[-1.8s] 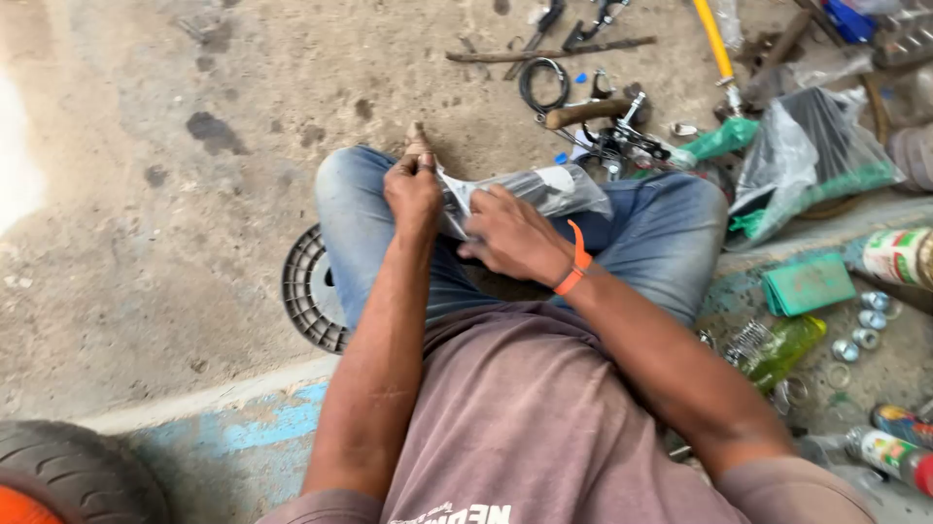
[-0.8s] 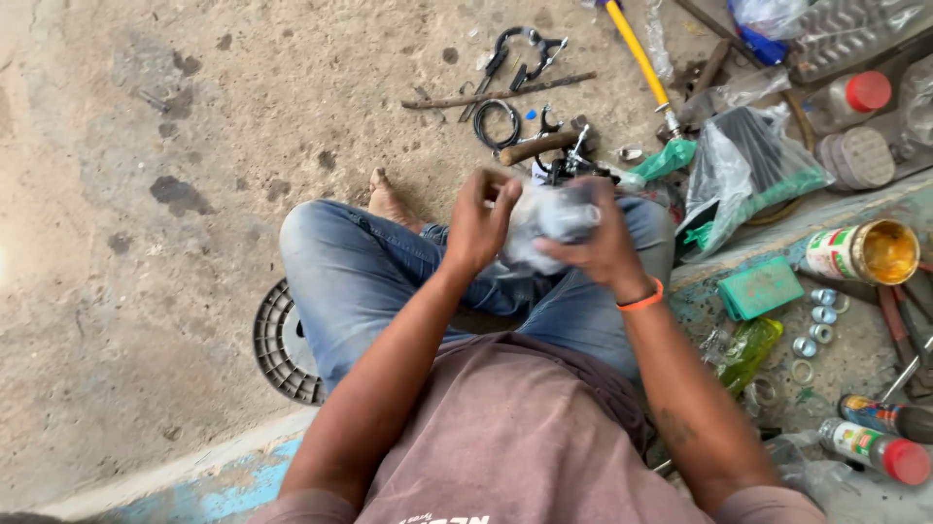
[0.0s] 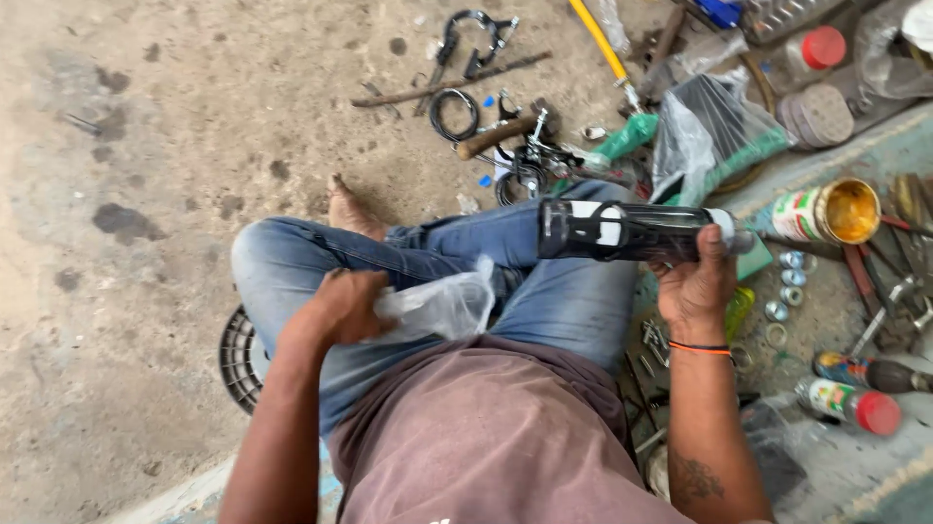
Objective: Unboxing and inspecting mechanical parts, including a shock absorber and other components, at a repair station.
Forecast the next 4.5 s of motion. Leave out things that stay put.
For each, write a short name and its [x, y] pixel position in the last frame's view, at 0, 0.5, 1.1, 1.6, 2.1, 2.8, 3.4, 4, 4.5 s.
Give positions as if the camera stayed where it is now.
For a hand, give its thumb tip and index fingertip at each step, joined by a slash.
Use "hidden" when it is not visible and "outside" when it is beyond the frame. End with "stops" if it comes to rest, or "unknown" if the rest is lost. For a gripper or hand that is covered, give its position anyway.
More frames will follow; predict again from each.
dark translucent water bottle: [630, 233] [508, 254] [501, 290] [521, 289] [539, 294] [575, 275] [611, 267] [578, 282] [555, 288]
grey bottle cap with clear spout cover: [729, 236] [592, 256] [592, 294] [615, 298] [615, 328] hidden hidden [634, 357] [634, 357]
clear plastic bag: [437, 307] [406, 266] stops
black bottle cage: [595, 230] [454, 245] [488, 293] [503, 297] [522, 293] [510, 242] [578, 248] [550, 276] [531, 283]
left hand: [401, 309]/[383, 267] [490, 279]/[503, 224] [492, 326]/[487, 273] [503, 326]/[511, 269] [519, 323]/[541, 266] [583, 279]/[612, 255] [648, 281]/[642, 247] [555, 319]/[587, 250] [549, 328]/[566, 256]
right hand: [714, 232]/[706, 215] [594, 256]/[591, 241] [580, 327]/[578, 269] [612, 328]/[599, 276] [591, 358]/[619, 278] [697, 308]/[645, 292] [638, 281]/[610, 267] [669, 297]/[664, 290] [664, 324]/[675, 306]

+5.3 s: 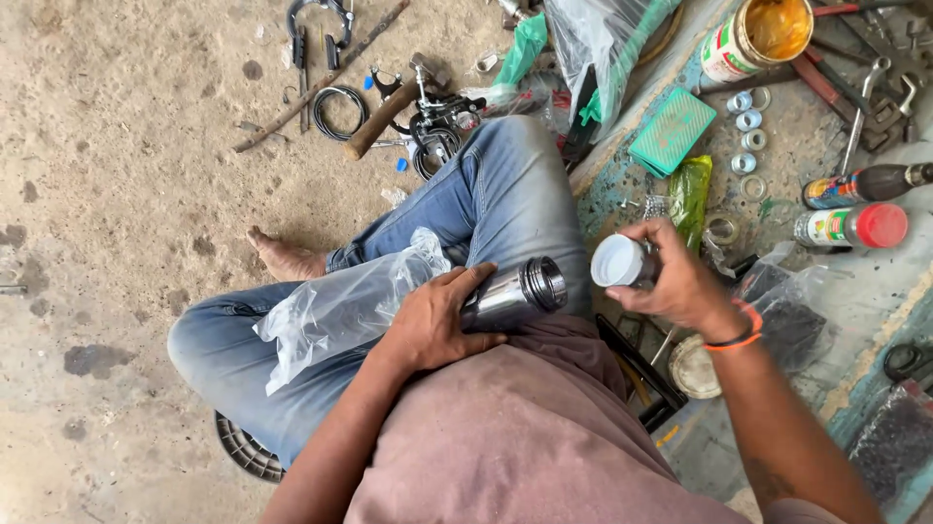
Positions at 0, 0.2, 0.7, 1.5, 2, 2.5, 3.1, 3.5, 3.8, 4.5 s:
dark translucent water bottle: [481, 303] [480, 309] [480, 311] [480, 316] [489, 322] [493, 321] [896, 128] [663, 248] [622, 215] [777, 134]
grey bottle cap with clear spout cover: [622, 262] [572, 288] [565, 290] [567, 296] [573, 317] [579, 293] [846, 271] [642, 355] [644, 335] [722, 247]
clear plastic bag: [350, 306] [350, 306] [350, 306] [350, 306] [350, 306] [350, 306] [350, 306] [350, 306] [350, 306] [331, 311]
black bottle cage: hidden hidden hidden hidden hidden [468, 320] [449, 234] [551, 244] [549, 275] hidden
left hand: [500, 342]/[490, 258] [506, 347]/[494, 266] [497, 352]/[494, 269] [499, 359]/[493, 272] [496, 368]/[500, 287] [494, 361]/[490, 278] [466, 258]/[451, 258] [572, 276]/[530, 262] [583, 299]/[537, 269] [441, 303]/[424, 254]
right hand: [605, 300]/[622, 239] [576, 330]/[554, 266] [582, 314]/[549, 289] [590, 347]/[570, 239] [560, 357]/[538, 290] [555, 308]/[550, 272] [927, 259]/[863, 217] [671, 363]/[644, 287] [671, 338]/[622, 280] [758, 238]/[729, 202]

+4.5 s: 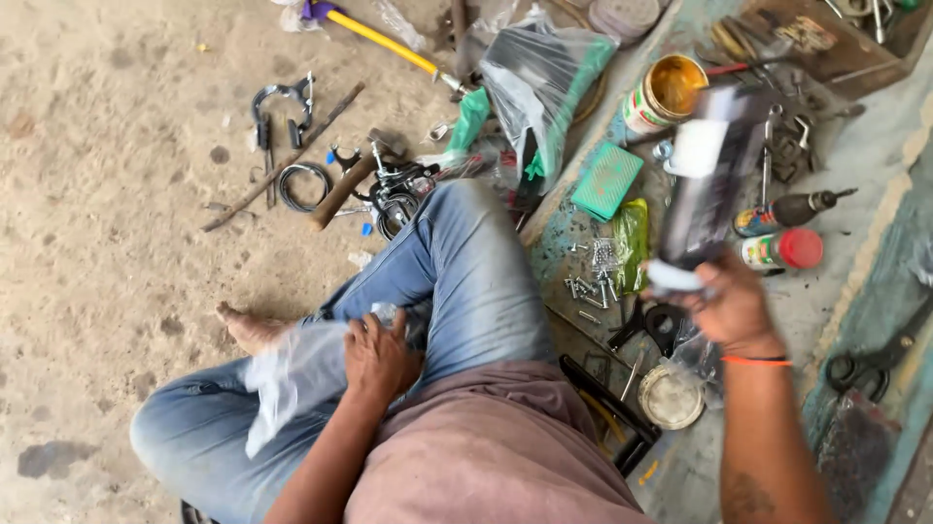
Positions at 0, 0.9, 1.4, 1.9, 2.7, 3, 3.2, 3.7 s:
dark translucent water bottle: [710, 175] [435, 294] [390, 298] [383, 337] [402, 274] [380, 289] [368, 327] [315, 350]
grey bottle cap with clear spout cover: [676, 279] [534, 333] [475, 354] [456, 347] [427, 334] [406, 347] [391, 365] [371, 368]
clear plastic bag: [306, 371] [317, 275] [281, 287] [346, 350] [408, 288] [387, 302] [370, 339] [319, 358]
left hand: [419, 352]/[400, 304] [325, 269]/[315, 259] [391, 304]/[395, 280] [403, 358]/[409, 337] [418, 363]/[414, 326] [415, 381]/[397, 365] [407, 391]/[384, 380] [340, 390]/[341, 376]
right hand: [706, 269]/[678, 237] [523, 356]/[492, 280] [454, 370]/[447, 289] [442, 365]/[438, 302] [419, 363]/[440, 302] [418, 365]/[429, 311] [424, 364]/[412, 301] [380, 346]/[388, 338]

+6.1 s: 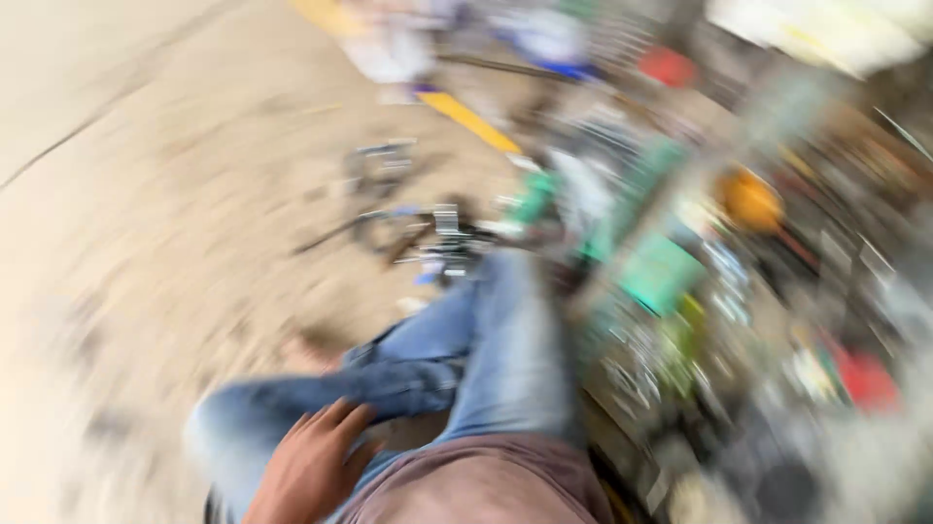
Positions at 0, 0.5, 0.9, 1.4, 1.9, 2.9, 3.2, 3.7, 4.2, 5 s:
dark translucent water bottle: hidden hidden [455, 354] [465, 357] [492, 342] [421, 366] [411, 381] [397, 380] [393, 380] [403, 368]
clear plastic bag: hidden hidden [445, 350] [460, 356] [492, 342] [421, 366] [411, 381] [397, 380] [393, 380] [403, 368]
left hand: [378, 442]/[372, 409] [440, 445]/[433, 401] [394, 342]/[388, 310] [399, 354]/[410, 340] [477, 370]/[483, 335] [427, 361]/[403, 360] [402, 353]/[379, 348] [377, 338]/[380, 334] [364, 325]/[372, 322] [364, 331]/[363, 323]

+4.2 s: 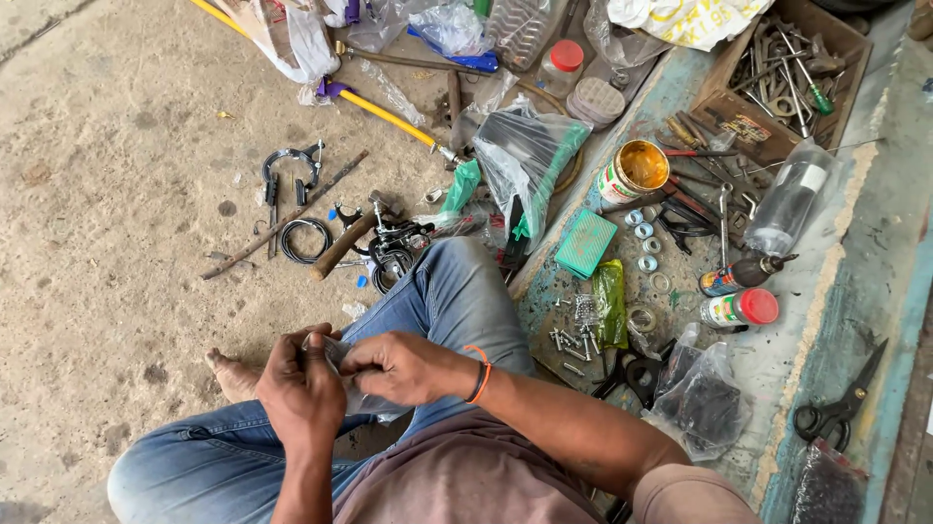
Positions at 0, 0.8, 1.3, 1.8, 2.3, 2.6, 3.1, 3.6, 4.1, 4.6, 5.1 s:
dark translucent water bottle: [357, 378] [364, 369] [380, 367] [386, 358] [393, 351] [396, 354] [429, 342] [446, 328] [425, 346] [434, 341] [429, 367]
grey bottle cap with clear spout cover: hidden hidden hidden hidden [399, 356] [396, 366] [432, 345] [516, 316] [504, 340] [515, 317] [534, 325]
clear plastic bag: [357, 378] [366, 368] [376, 358] [384, 350] [388, 340] [391, 338] [426, 331] [445, 327] [423, 344] [432, 340] [430, 367]
black bottle cage: hidden hidden hidden hidden hidden hidden hidden [405, 328] [386, 347] [392, 342] [383, 370]
left hand: [313, 334]/[321, 329] [314, 341]/[312, 333] [382, 376]/[362, 374] [397, 389]/[372, 369] [386, 385]/[374, 374] [368, 351]/[358, 355] [404, 345]/[405, 327] [369, 349]/[375, 345] [332, 361]/[337, 371] [323, 358]/[323, 365] [321, 369]/[332, 364]
right hand: [360, 386]/[345, 379] [392, 364]/[388, 345] [393, 384]/[375, 330] [410, 372]/[396, 345] [389, 382]/[395, 318] [387, 386]/[396, 334] [426, 370]/[437, 296] [509, 344]/[518, 305] [483, 371]/[492, 308] [510, 335]/[530, 321] [527, 344]/[517, 313]

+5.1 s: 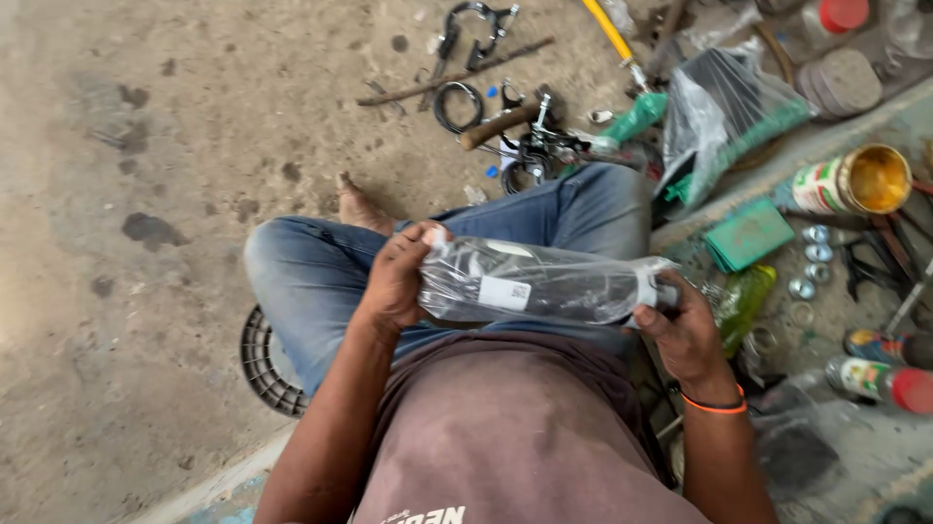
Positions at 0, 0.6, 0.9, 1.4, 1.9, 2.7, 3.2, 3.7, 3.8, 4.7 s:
grey bottle cap with clear spout cover: hidden hidden hidden hidden hidden hidden hidden [622, 349] [655, 354] hidden
dark translucent water bottle: [532, 284] [524, 285] [498, 293] [543, 297] [680, 276] [507, 295] [512, 318] [522, 330] [524, 330] [588, 315]
grey bottle cap with clear spout cover: [656, 293] [646, 315] [611, 312] [653, 302] [795, 304] [596, 304] [596, 331] hidden hidden hidden
clear plastic bag: [532, 284] [500, 279] [446, 286] [510, 293] [453, 257] [445, 164] stops
black bottle cage: [488, 266] [482, 269] [445, 279] [502, 287] [449, 264] [467, 169] stops
left hand: [433, 238]/[444, 238] [381, 216]/[362, 190] [569, 318]/[580, 279] [494, 302]/[485, 240] [384, 277]/[395, 275] [498, 312]/[521, 250] [502, 343]/[510, 293] [508, 347]/[524, 300] [511, 352]/[525, 303] [644, 308]/[639, 266]
right hand: [643, 307]/[639, 272] [614, 336]/[635, 283] [581, 335]/[592, 282] [624, 320]/[626, 283] [775, 302]/[759, 283] [598, 282]/[589, 280] [594, 319]/[595, 296] [602, 375]/[614, 318] [628, 375]/[647, 325] [649, 299]/[626, 292]

